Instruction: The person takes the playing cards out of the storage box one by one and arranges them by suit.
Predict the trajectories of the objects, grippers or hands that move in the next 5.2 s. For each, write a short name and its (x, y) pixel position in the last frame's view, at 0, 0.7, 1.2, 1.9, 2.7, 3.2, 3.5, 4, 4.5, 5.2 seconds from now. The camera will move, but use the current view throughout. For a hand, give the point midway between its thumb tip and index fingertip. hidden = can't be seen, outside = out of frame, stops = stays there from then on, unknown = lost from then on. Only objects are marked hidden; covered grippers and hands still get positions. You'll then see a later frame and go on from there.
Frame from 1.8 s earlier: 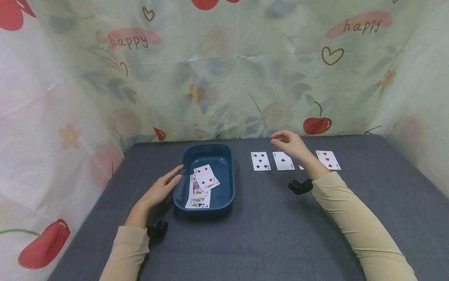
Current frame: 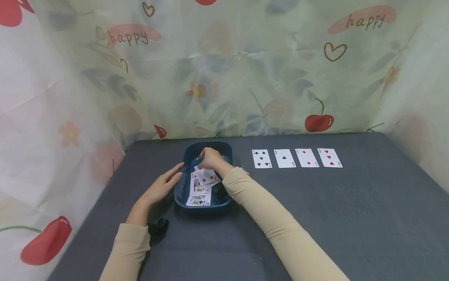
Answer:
four of diamonds card: (206, 175) (205, 173) (203, 172) (204, 165) (236, 158) (261, 159) (277, 162) (300, 171) (314, 176) (317, 180)
right hand: (201, 161) (205, 169) (205, 163) (206, 156) (239, 150) (264, 152) (279, 155) (302, 163) (314, 169) (317, 175)

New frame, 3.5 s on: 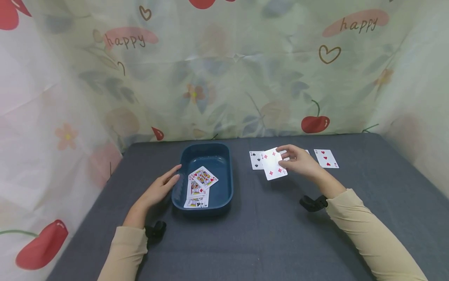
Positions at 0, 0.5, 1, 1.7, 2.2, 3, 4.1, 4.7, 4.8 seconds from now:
four of diamonds card: (274, 163) (297, 172) (311, 177) (314, 181) stops
right hand: (276, 156) (298, 164) (310, 169) (314, 176) (309, 171) (252, 161) (198, 157) (197, 165) (198, 166)

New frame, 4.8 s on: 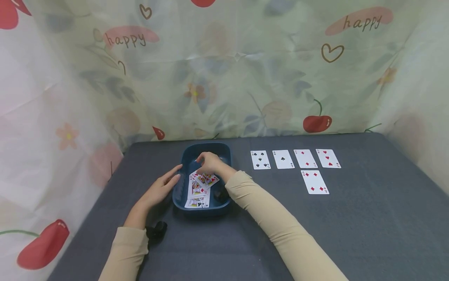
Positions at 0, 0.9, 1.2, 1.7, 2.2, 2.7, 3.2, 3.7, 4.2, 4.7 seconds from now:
hearts face card: (206, 179) (203, 179) (201, 178) (201, 167) (213, 160) (234, 159) (254, 157) (276, 159) (300, 165) (329, 170)
right hand: (199, 166) (201, 175) (199, 173) (201, 162) (213, 156) (234, 155) (253, 153) (274, 156) (297, 160) (325, 163)

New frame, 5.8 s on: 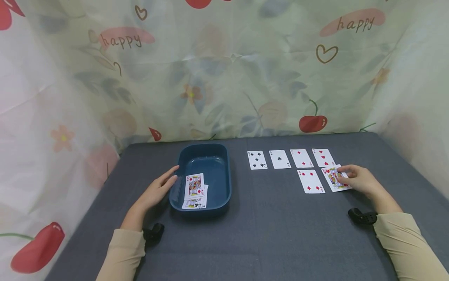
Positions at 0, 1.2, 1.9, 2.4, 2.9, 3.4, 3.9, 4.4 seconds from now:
right hand: (333, 173) (280, 159) (230, 159) (204, 161) (187, 164) (190, 172) (193, 178) (194, 179)

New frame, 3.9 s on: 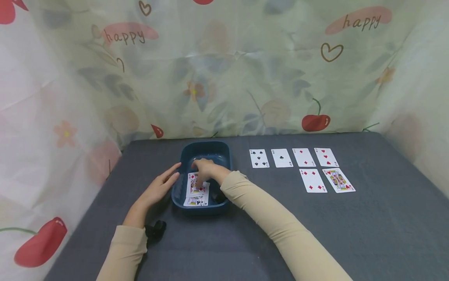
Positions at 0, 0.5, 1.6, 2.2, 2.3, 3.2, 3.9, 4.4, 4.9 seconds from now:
queen of diamonds card: (196, 184) (196, 185) (197, 180) (213, 167) (216, 166) (267, 170) (313, 188) (327, 203) (327, 210)
right hand: (195, 176) (196, 177) (197, 169) (211, 154) (214, 153) (264, 157) (305, 174) (319, 188) (319, 192)

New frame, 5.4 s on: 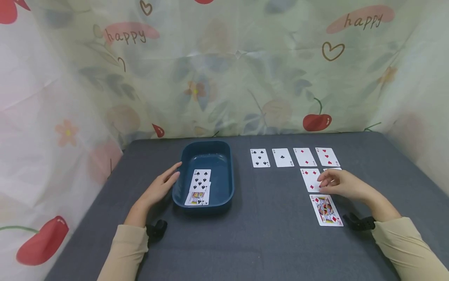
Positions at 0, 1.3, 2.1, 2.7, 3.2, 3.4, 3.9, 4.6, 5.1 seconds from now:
eight of spades card: (201, 180) (201, 180) (201, 180) (201, 180) (200, 181) (199, 182) (197, 181) (211, 166) (231, 161)
right hand: (315, 185) (225, 158) (195, 154) (196, 167) (199, 173) (200, 175) (198, 167) (212, 151) (233, 146)

